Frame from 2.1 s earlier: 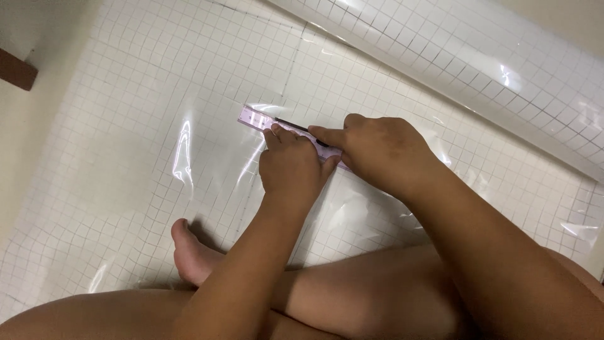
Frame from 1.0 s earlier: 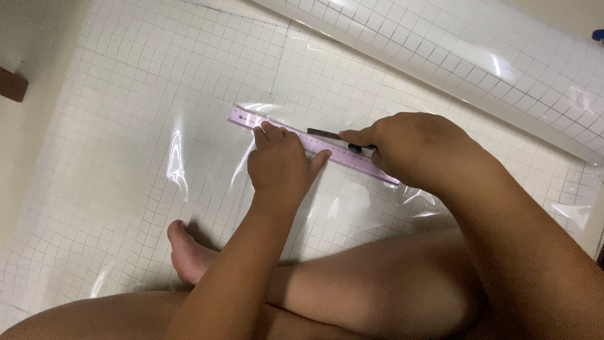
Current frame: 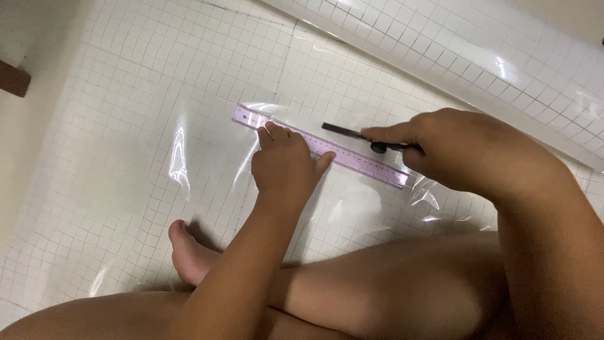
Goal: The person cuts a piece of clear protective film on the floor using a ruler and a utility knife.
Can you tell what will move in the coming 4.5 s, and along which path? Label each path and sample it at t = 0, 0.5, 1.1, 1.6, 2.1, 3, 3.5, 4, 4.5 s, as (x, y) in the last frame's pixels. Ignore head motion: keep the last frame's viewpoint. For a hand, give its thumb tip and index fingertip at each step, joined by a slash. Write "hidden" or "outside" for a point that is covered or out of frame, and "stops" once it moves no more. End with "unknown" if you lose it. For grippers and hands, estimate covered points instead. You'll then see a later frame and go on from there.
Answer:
metal utility knife: (376, 142) (316, 137) (326, 137) (360, 147) (379, 154) (314, 137) (312, 136) (352, 143) (374, 151)
left hand: (329, 154)/(289, 150) (327, 157)/(288, 141) (323, 155)/(284, 134) (327, 153)/(286, 132) (329, 151)/(288, 150) (328, 154)/(284, 133) (328, 155)/(285, 131) (326, 152)/(285, 132) (332, 150)/(284, 136)
right hand: (420, 156)/(371, 141) (345, 150)/(312, 131) (356, 146)/(327, 134) (393, 164)/(358, 148) (415, 167)/(373, 154) (336, 151)/(309, 128) (332, 147)/(306, 133) (383, 158)/(353, 141) (408, 169)/(366, 152)

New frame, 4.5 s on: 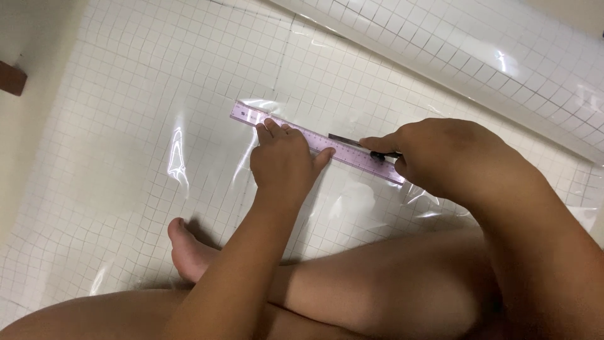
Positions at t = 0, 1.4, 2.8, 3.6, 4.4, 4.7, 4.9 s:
metal utility knife: (375, 149) (307, 131) (337, 141) (378, 147) (306, 125) (300, 124) (299, 124)
pink plastic ruler: (318, 144) (304, 145) (305, 143) stops
left hand: (331, 149)/(283, 135) (311, 142)/(274, 132) (313, 146)/(270, 128) (316, 146)/(275, 127) (321, 146)/(279, 128) stops
right hand: (409, 167)/(366, 150) (323, 144)/(339, 135) (359, 149)/(377, 168) (402, 159)/(420, 158) (328, 132)/(345, 132) (321, 132)/(339, 138) (325, 130)/(341, 138)

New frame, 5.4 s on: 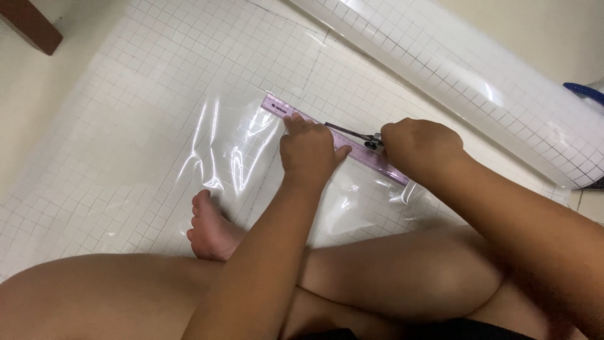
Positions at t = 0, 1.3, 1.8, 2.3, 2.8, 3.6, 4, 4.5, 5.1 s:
metal utility knife: (372, 139) (385, 137) (364, 160) (364, 164) (365, 162) (371, 156) (373, 155) (383, 149) (391, 127)
pink plastic ruler: (337, 143) (346, 147) (340, 142) (338, 145) (340, 144) (350, 152) (357, 155) (363, 160) (367, 164)
clear gridded film sheet: (270, 148) (270, 148) (270, 148) (268, 153) (271, 151) (294, 155) (300, 159) stops
left hand: (344, 147)/(309, 127) (259, 73)/(210, 51) (269, 80)/(217, 46) (271, 77)/(221, 44) (274, 70)/(238, 44) (292, 84)/(263, 43) (290, 100)/(257, 63) (323, 124)/(283, 78) (335, 130)/(290, 73)
right hand: (393, 142)/(403, 163) (383, 170)/(397, 141) (378, 182)/(377, 162) (377, 178)/(373, 165) (378, 178)/(377, 166) (384, 176)/(382, 160) (385, 176)/(384, 156) (393, 182)/(394, 156) (385, 155)/(401, 132)

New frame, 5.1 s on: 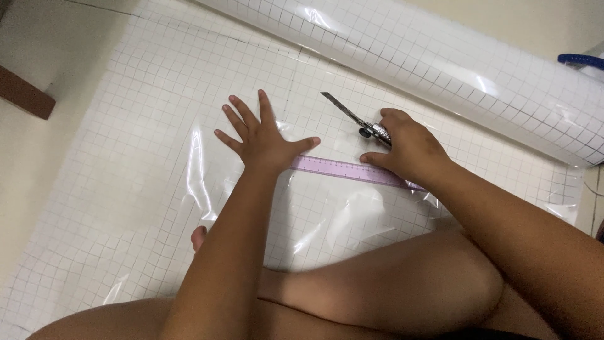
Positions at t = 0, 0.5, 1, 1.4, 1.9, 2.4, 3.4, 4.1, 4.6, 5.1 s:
metal utility knife: (370, 128) (368, 131) (368, 136) (365, 133) (352, 155) (353, 146) (360, 145) (361, 144) (377, 144) (379, 146)
pink plastic ruler: (349, 171) (342, 174) (342, 174) (342, 174) (338, 171) (335, 163) (342, 161) (341, 161) (348, 165) (349, 167)
clear gridded film sheet: (279, 183) (279, 183) (265, 186) (267, 183) (265, 181) (272, 180) stops
left hand: (313, 141)/(260, 93) (241, 98)/(185, 89) (250, 89)/(201, 70) (248, 108)/(225, 115) (249, 121)/(244, 109) (299, 169)/(294, 153) (306, 158)/(299, 146) (318, 182)/(315, 156) (322, 187)/(323, 157) (323, 188)/(323, 157)
right hand: (368, 159)/(382, 131) (367, 152)/(381, 138) (368, 154)/(379, 142) (368, 152)/(377, 140) (358, 184)/(366, 157) (355, 176)/(367, 152) (365, 177)/(372, 159) (365, 178)/(370, 158) (390, 180)/(391, 164) (392, 181)/(393, 165)

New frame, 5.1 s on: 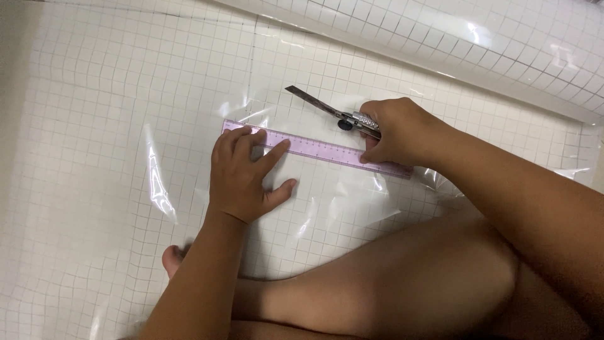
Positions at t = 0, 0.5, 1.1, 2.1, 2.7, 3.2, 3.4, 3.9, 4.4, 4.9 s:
metal utility knife: (349, 119) (347, 117) (346, 117) (339, 118) (333, 115) stops
pink plastic ruler: (318, 150) (316, 149) (315, 149) (309, 150) (303, 149) stops
right hand: (370, 158)/(369, 138) (369, 157)/(368, 137) (367, 156)/(366, 137) (360, 164)/(359, 142) (357, 160)/(353, 137) (360, 159)/(354, 138) (360, 159)/(356, 137) (359, 158)/(355, 138) (357, 155)/(352, 133) (360, 152)/(353, 129)

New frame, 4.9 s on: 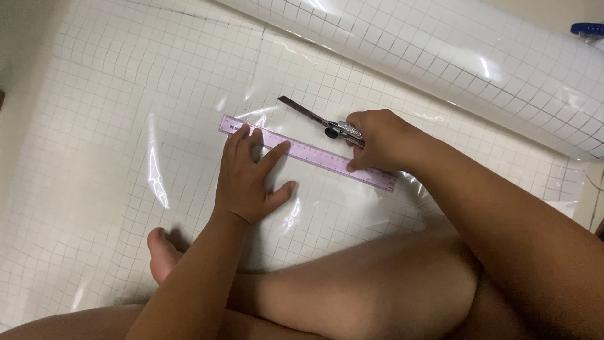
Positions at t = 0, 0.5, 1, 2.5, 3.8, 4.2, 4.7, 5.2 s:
metal utility knife: (336, 127) (337, 127) (326, 137) (284, 143) (276, 143) (271, 141) (311, 150) (313, 148)
pink plastic ruler: (308, 154) (307, 154) (303, 157) (294, 156) stops
right hand: (358, 165)/(354, 143) (356, 169)/(353, 147) (338, 154)/(334, 132) (308, 153)/(278, 138) (300, 150)/(269, 137) (293, 147)/(267, 137) (334, 158)/(305, 145) (337, 162)/(301, 143)

